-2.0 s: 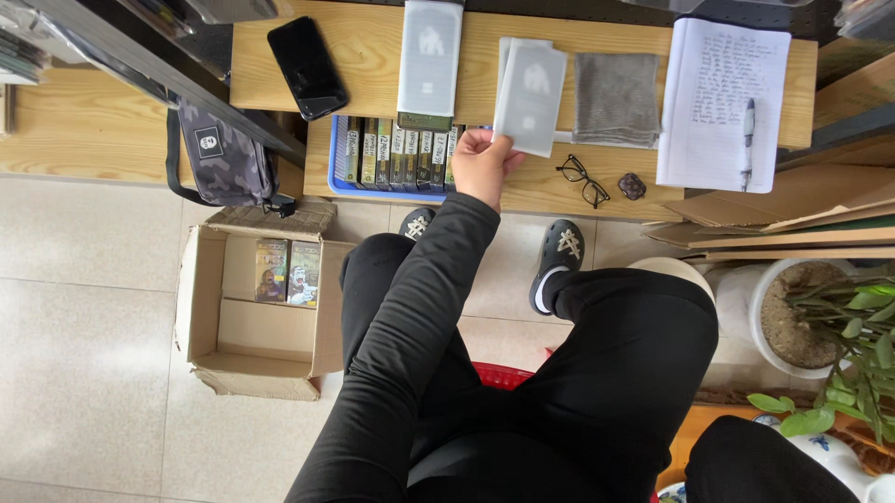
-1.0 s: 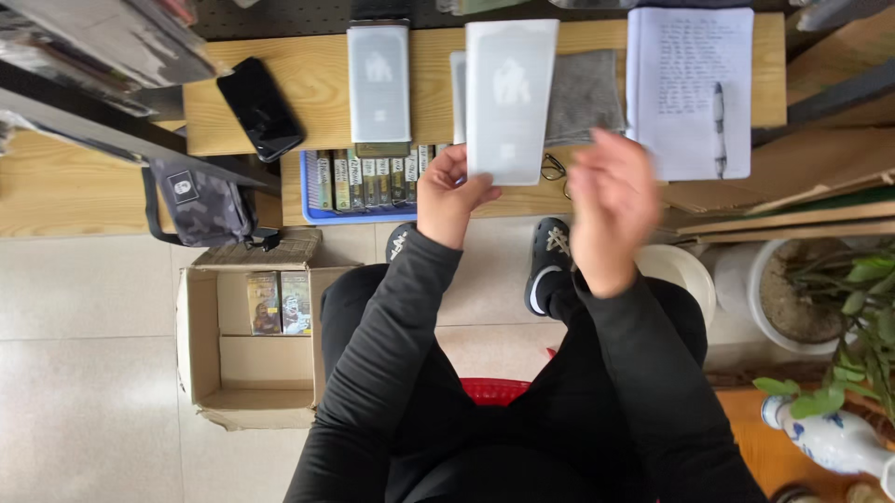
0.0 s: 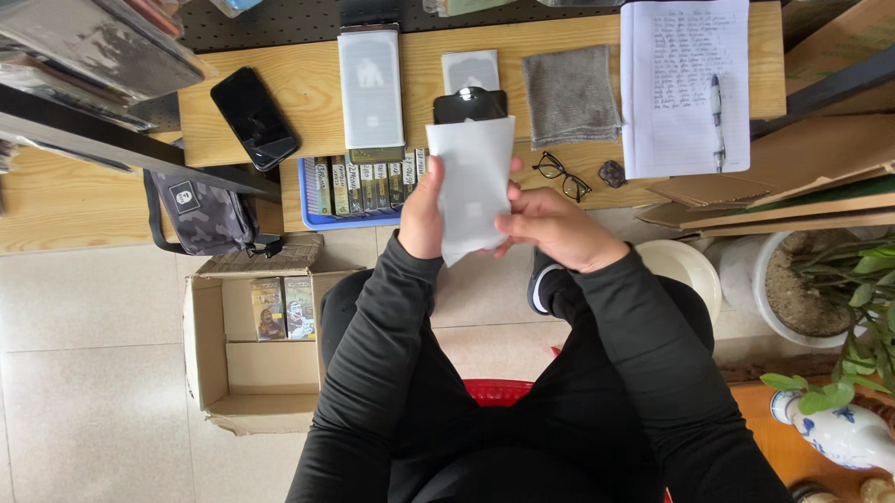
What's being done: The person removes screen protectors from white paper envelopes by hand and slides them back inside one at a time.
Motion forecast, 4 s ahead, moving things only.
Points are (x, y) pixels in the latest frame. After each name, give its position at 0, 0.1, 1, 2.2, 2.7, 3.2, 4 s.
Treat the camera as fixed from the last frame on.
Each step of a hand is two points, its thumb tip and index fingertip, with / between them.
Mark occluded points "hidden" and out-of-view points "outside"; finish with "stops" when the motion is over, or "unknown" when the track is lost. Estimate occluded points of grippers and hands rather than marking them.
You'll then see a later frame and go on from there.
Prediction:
white paper envelope: (471, 186) (467, 192) (541, 263) (465, 280) (378, 124) (452, 150) (413, 135)
black screen protector with gorilla logo: (470, 106) (464, 107) (623, 127) (489, 206) (428, 174) (485, 203) (456, 184)
left hand: (431, 157)/(517, 161) (429, 159)/(507, 157) (525, 227)/(593, 239) (454, 167)/(512, 172) (378, 140)/(450, 127) (452, 157)/(510, 159) (410, 150)/(476, 144)
right hand: (494, 217)/(482, 221) (518, 198)/(506, 206) (706, 91)/(656, 54) (514, 216)/(494, 153) (452, 297)/(417, 250) (504, 237)/(470, 186) (460, 283)/(430, 233)

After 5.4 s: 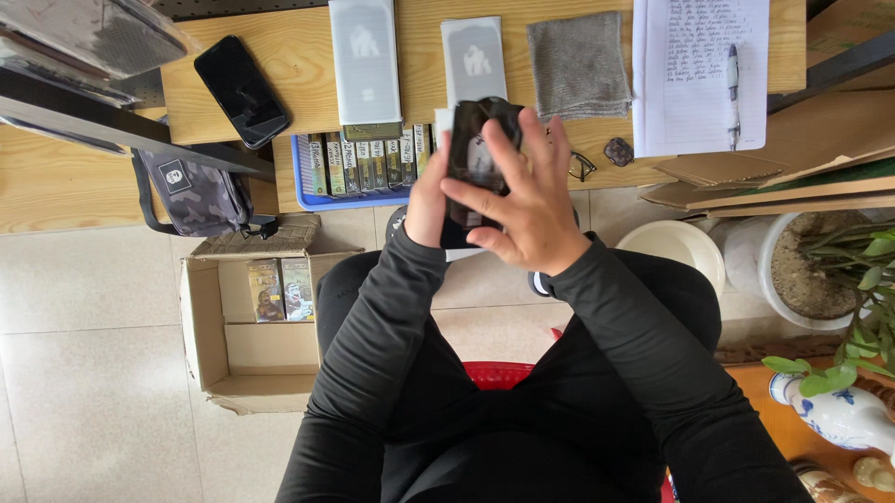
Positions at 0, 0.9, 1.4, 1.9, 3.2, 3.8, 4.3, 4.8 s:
white paper envelope: (443, 123) (463, 143) (446, 129) (452, 236) (445, 215) (439, 172) (492, 192) (492, 156)
black screen protector with gorilla logo: (480, 170) (494, 186) (488, 179) (444, 151) (412, 139) (462, 154) (511, 198) (514, 183)
left hand: (446, 130)/(494, 123) (460, 150)/(523, 167) (446, 140)/(516, 146) (393, 120)/(473, 106) (347, 114)/(375, 67) (432, 121)/(439, 75) (521, 178)/(514, 117) (528, 184)/(494, 105)
right hand: (470, 240)/(439, 185) (534, 180)/(520, 108) (533, 182)/(531, 95) (506, 208)/(479, 139) (514, 250)/(477, 183) (497, 266)/(452, 209) (549, 179)/(507, 132) (531, 146)/(526, 98)

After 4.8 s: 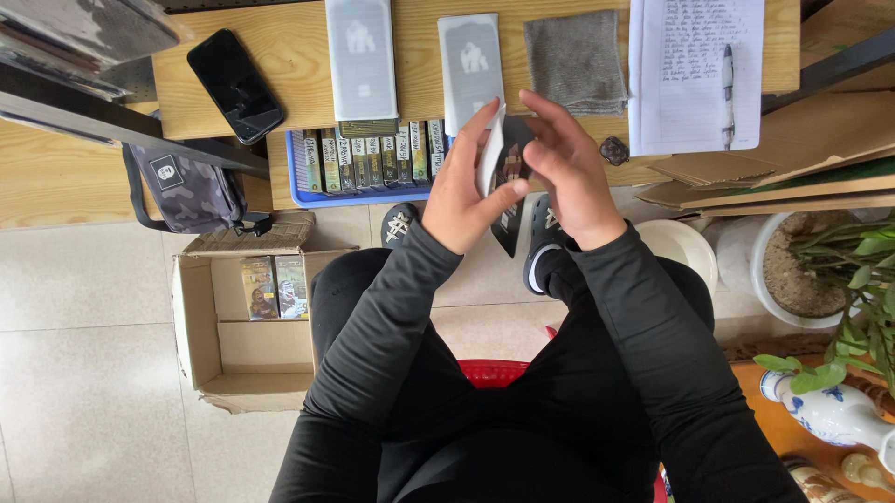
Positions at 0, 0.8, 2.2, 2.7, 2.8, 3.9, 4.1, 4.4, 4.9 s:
white paper envelope: (489, 154) (473, 153) (474, 151) (476, 150) (476, 150) (500, 156) (505, 156) (482, 252) (485, 253)
black screen protector with gorilla logo: (510, 182) (550, 177) (541, 176) (542, 177) (542, 177) (527, 139) (524, 146) (496, 166) (501, 174)
left hand: (525, 182)/(491, 102) (496, 152)/(480, 103) (489, 146)/(487, 111) (490, 148)/(490, 115) (490, 148)/(490, 114) (520, 170)/(500, 113) (514, 169)/(510, 112) (460, 147)/(531, 147) (463, 156)/(519, 151)
right hand: (528, 145)/(523, 96) (610, 121)/(542, 91) (593, 126)/(529, 97) (593, 130)/(527, 102) (593, 130)/(526, 103) (530, 141)/(542, 91) (530, 148)/(543, 93) (550, 145)/(550, 97) (551, 165)/(556, 111)

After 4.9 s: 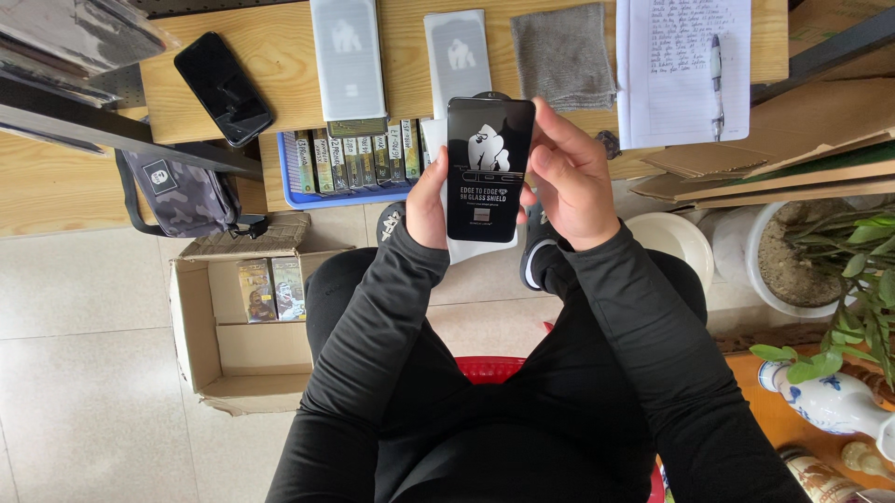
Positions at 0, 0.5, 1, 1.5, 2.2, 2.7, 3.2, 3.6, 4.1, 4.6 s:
white paper envelope: (473, 249) (473, 245) (473, 246) (472, 247) (474, 249) (469, 159) (499, 151) (497, 152) (501, 162) (493, 183)
black screen protector with gorilla logo: (487, 169) (488, 163) (486, 165) (485, 167) (482, 165) (505, 170) (592, 116) (613, 102) (545, 106) (503, 124)
left hand: (448, 152)/(504, 146) (449, 147)/(514, 134) (448, 150)/(516, 138) (446, 152)/(518, 147) (445, 141)/(514, 142) (475, 151)/(523, 144) (489, 152)/(483, 164) (495, 155)/(495, 155) (502, 159)/(497, 162) (494, 149)/(492, 157)
right hand: (536, 159)/(539, 105) (533, 142)/(535, 94) (535, 147)/(534, 99) (534, 149)/(534, 101) (525, 146)/(525, 93) (542, 137)/(539, 99) (639, 83)/(631, 53) (677, 74)/(647, 57) (541, 120)/(554, 71) (508, 158)/(508, 118)

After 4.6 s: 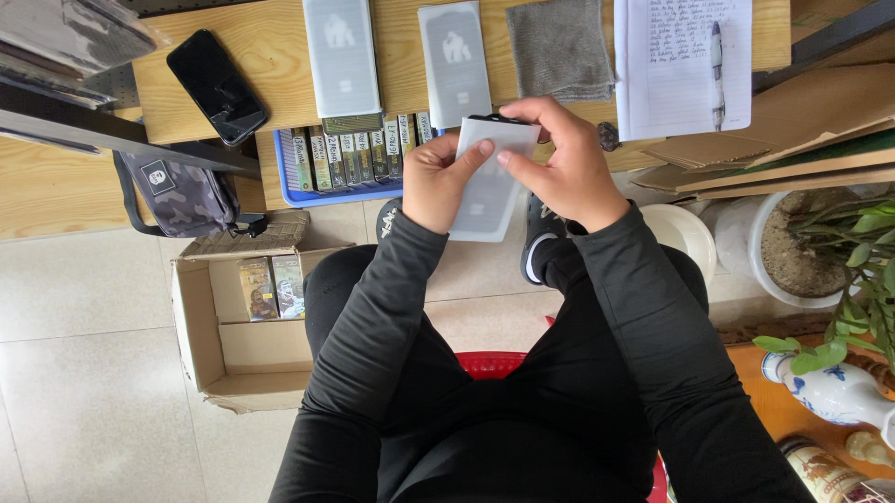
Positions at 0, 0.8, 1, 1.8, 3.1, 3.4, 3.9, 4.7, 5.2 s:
white paper envelope: (489, 179) (438, 159) (430, 157) (488, 181) (442, 122) (426, 99) (336, 62) (342, 51) (342, 51)
left hand: (490, 144)/(488, 153) (396, 102)/(406, 114) (360, 88)/(389, 91) (491, 139)/(475, 146) (406, 107)/(415, 107) (411, 108)/(396, 89) (318, 71)/(320, 56) (347, 72)/(328, 49) (426, 121)/(441, 151)
right hand: (503, 154)/(503, 113) (440, 233)/(452, 248) (439, 229)/(446, 245) (528, 116)/(515, 136) (456, 182)/(446, 199) (466, 163)/(461, 199) (466, 176)/(475, 196) (554, 150)/(546, 146) (565, 120)/(557, 146)

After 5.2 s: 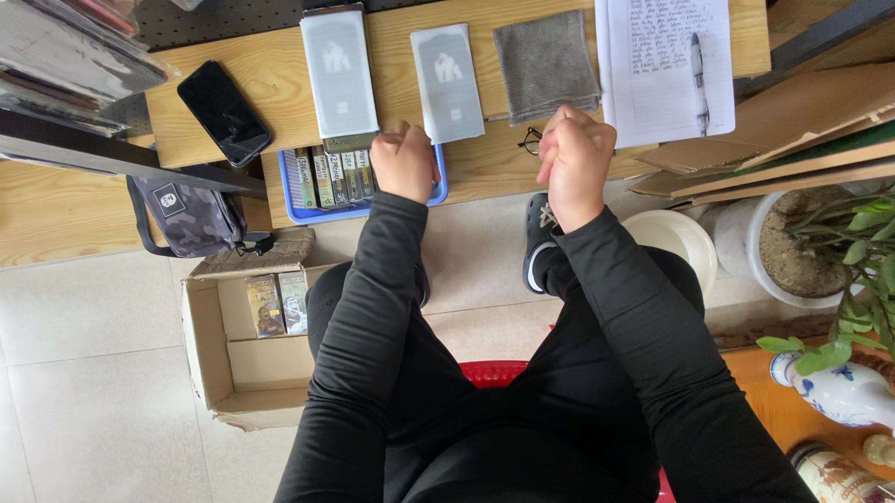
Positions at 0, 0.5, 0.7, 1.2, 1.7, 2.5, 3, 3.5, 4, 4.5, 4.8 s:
white paper envelope: (447, 84) (450, 85) (453, 88) (469, 99) (445, 131) (501, 134) (448, 114) (437, 154) (456, 153) (479, 185) (535, 219)
black screen protector with gorilla logo: hidden hidden hidden hidden hidden hidden hidden hidden (456, 88) (485, 112) (535, 147)
left hand: (421, 138)/(436, 165) (457, 127)/(459, 147) (457, 132)/(460, 147) (457, 154)/(455, 153) (422, 131)/(413, 97) (563, 273)/(556, 269) (537, 281)/(537, 279) (396, 123)/(421, 73) (423, 129)/(506, 133) (452, 151)/(520, 164) (492, 185)/(574, 196)
right hand: (552, 132)/(545, 157) (522, 127)/(513, 113) (512, 135)/(502, 127) (483, 143)/(475, 160) (464, 172)/(461, 200) (493, 176)/(488, 201) (449, 168)/(448, 197) (461, 207)/(453, 216) (458, 200)/(461, 203) (548, 127)/(521, 108) (587, 143)/(502, 97)

